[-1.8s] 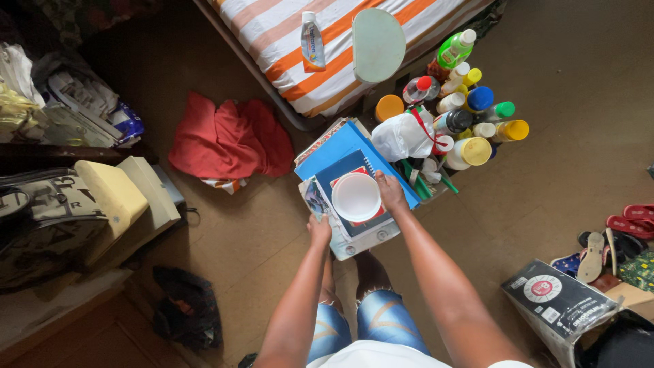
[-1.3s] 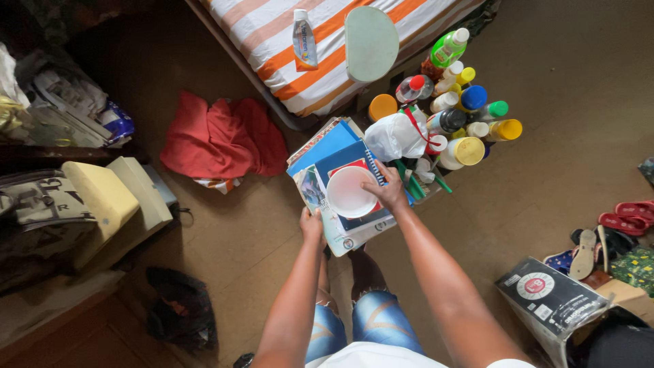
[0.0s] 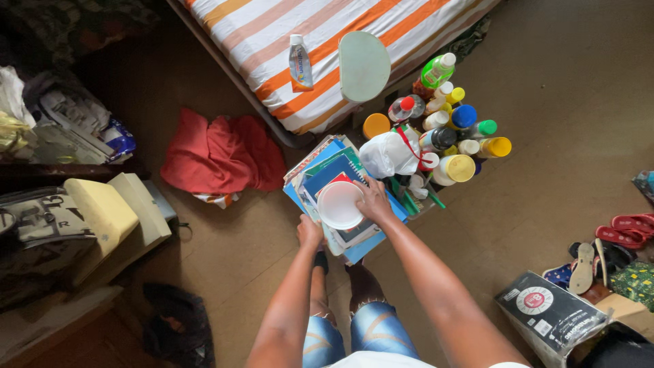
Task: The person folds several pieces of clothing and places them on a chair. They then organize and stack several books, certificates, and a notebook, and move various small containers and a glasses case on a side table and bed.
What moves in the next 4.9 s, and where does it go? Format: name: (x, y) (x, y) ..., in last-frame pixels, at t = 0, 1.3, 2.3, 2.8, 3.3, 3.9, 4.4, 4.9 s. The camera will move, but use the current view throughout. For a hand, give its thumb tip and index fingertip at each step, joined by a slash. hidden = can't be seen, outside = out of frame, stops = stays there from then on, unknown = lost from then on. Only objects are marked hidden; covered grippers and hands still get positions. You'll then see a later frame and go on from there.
left hand: (320, 218)/(308, 218) (319, 255)/(320, 250) (313, 216)/(317, 212) (314, 204)/(318, 201) (252, 148)/(257, 146) (236, 130)/(241, 130) (260, 117)/(264, 116) (287, 79)/(284, 73)
right hand: (359, 203)/(355, 181) (369, 249)/(377, 237) (379, 216)/(379, 210) (376, 198)/(374, 192) (303, 159)/(303, 155) (289, 119)/(292, 117) (300, 85)/(313, 81) (300, 84)/(316, 70)

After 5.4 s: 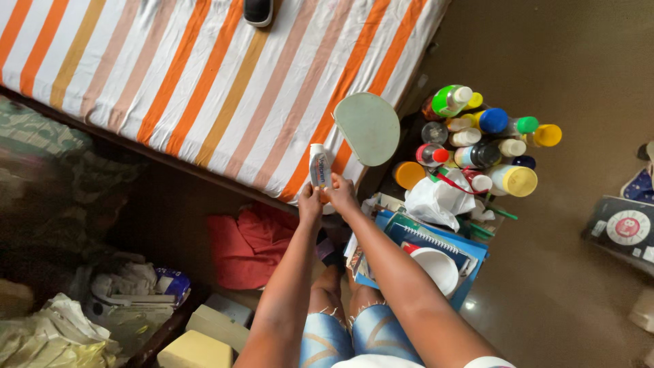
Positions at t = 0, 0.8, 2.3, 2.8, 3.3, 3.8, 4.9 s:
toothpaste tube: (320, 169) (401, 200) (433, 226) (433, 231) (505, 223) (454, 206) (451, 200)
left hand: (318, 186)/(321, 179) (397, 211)/(386, 177) (435, 233)/(435, 217) (437, 232)/(438, 223) (437, 204)/(423, 193) (429, 202)/(422, 201) (433, 209)/(428, 204)
right hand: (325, 189)/(328, 178) (420, 208)/(414, 199) (445, 232)/(448, 226) (444, 238)/(446, 228) (504, 233)/(515, 225) (449, 216)/(454, 215) (447, 215)/(452, 215)

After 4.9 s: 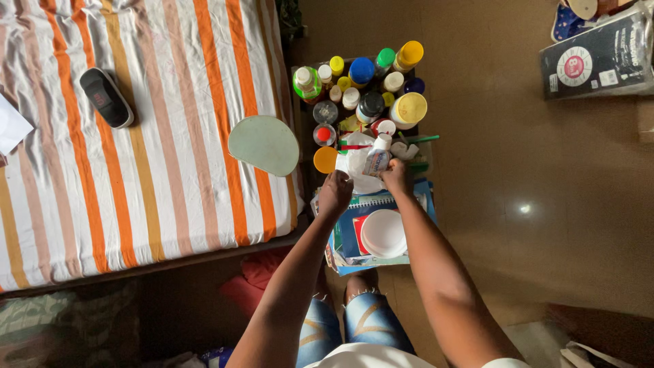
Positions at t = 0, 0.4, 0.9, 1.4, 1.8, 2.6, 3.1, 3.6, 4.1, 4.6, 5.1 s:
pale green rounded mirror: (264, 145) (264, 145) (264, 145) (264, 145) (264, 146) (279, 174) (336, 188) (382, 192) (393, 190) (381, 175) (373, 163)
left hand: (350, 180)/(346, 178) (333, 185)/(331, 185) (310, 192)/(312, 192) (270, 192)/(273, 193) (239, 182)/(243, 183) (255, 182)/(249, 171) (307, 198)/(307, 186) (351, 201)/(354, 187) (363, 202)/(370, 191) (351, 175)/(350, 162) (341, 178)/(341, 155)
right hand: (380, 172)/(385, 169) (387, 167)/(398, 155) (380, 157)/(385, 157) (299, 175)/(307, 164) (285, 159)/(311, 151) (311, 182)/(315, 167) (371, 185)/(366, 174) (414, 190)/(414, 180) (421, 197)/(423, 187) (410, 168)/(413, 153) (395, 158)/(405, 138)

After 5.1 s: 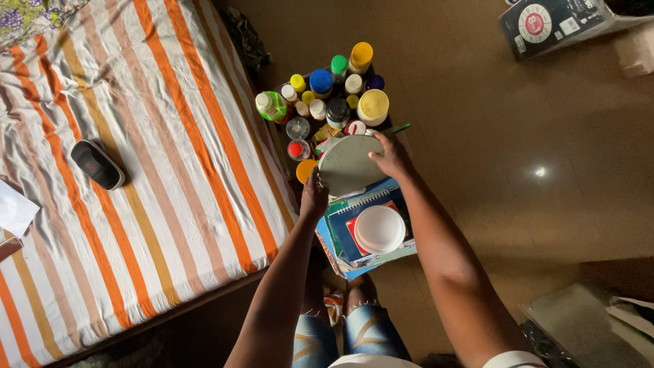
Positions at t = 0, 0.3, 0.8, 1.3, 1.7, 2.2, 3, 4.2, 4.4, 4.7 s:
left hand: (324, 186)/(318, 165) (323, 191)/(314, 167) (324, 195)/(315, 180) (309, 245)/(313, 238) (269, 273)/(280, 257) (207, 311)/(220, 286) (39, 307)/(57, 284) (28, 232)/(52, 213) (48, 208)/(73, 195) (73, 182)/(85, 176)
right hand: (371, 155)/(376, 133) (372, 159)/(378, 134) (374, 160)/(387, 136) (328, 244)/(325, 238) (299, 253)/(293, 250) (240, 286)/(232, 282) (70, 280)/(65, 277) (79, 183)/(87, 184) (101, 165)/(114, 164) (108, 154)/(125, 147)

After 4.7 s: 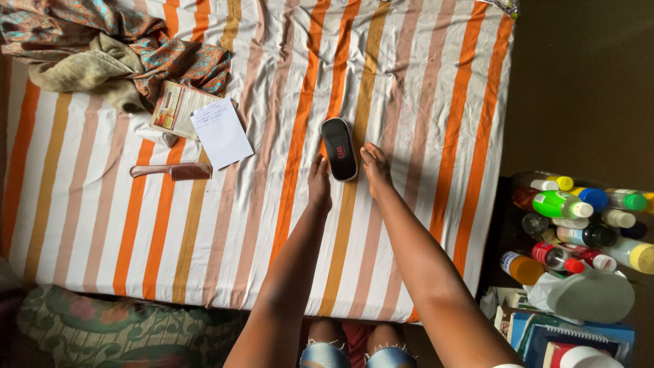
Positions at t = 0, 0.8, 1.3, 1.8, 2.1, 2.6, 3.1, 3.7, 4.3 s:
black glasses case: (339, 149) (353, 231) (372, 268) (393, 306) (415, 313) (507, 339) (588, 345) (614, 309) (609, 309)
left hand: (323, 161)/(321, 154) (350, 235)/(346, 226) (366, 281)/(356, 257) (386, 318)/(377, 295) (413, 335)/(403, 300) (497, 353)/(496, 319) (556, 349)/(571, 326) (581, 317)/(606, 301) (577, 339)/(592, 323)
right hand: (364, 150)/(367, 145) (360, 235)/(361, 232) (372, 286)/(376, 260) (397, 319)/(397, 293) (420, 321)/(416, 300) (504, 350)/(496, 332) (576, 351)/(568, 342) (578, 315)/(584, 310) (571, 322)/(581, 316)

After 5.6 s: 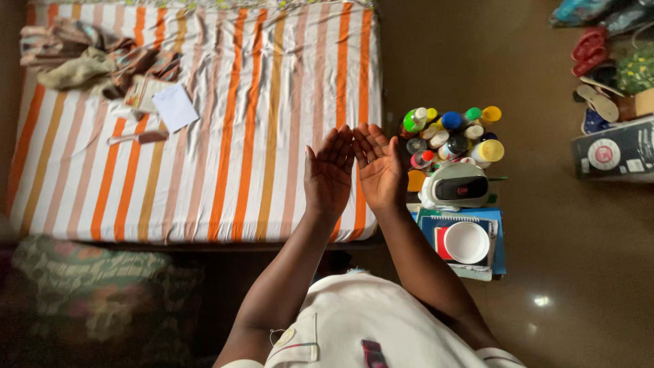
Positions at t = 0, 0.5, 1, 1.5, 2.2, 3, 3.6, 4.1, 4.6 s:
left hand: (306, 148)/(336, 129) (211, 161)/(243, 132) (73, 198)/(98, 165) outside/(20, 190) outside/(17, 200) (47, 166)/(68, 136) (56, 140)/(83, 118) (94, 130)/(121, 123) (137, 132)/(138, 128)
right hand: (398, 140)/(372, 127) (314, 137)/(282, 124) (163, 161)/(128, 152) (84, 181)/(48, 174) (82, 180)/(47, 180) (118, 117)/(89, 118) (123, 109)/(104, 109) (135, 111)/(132, 113) (185, 109)/(193, 108)

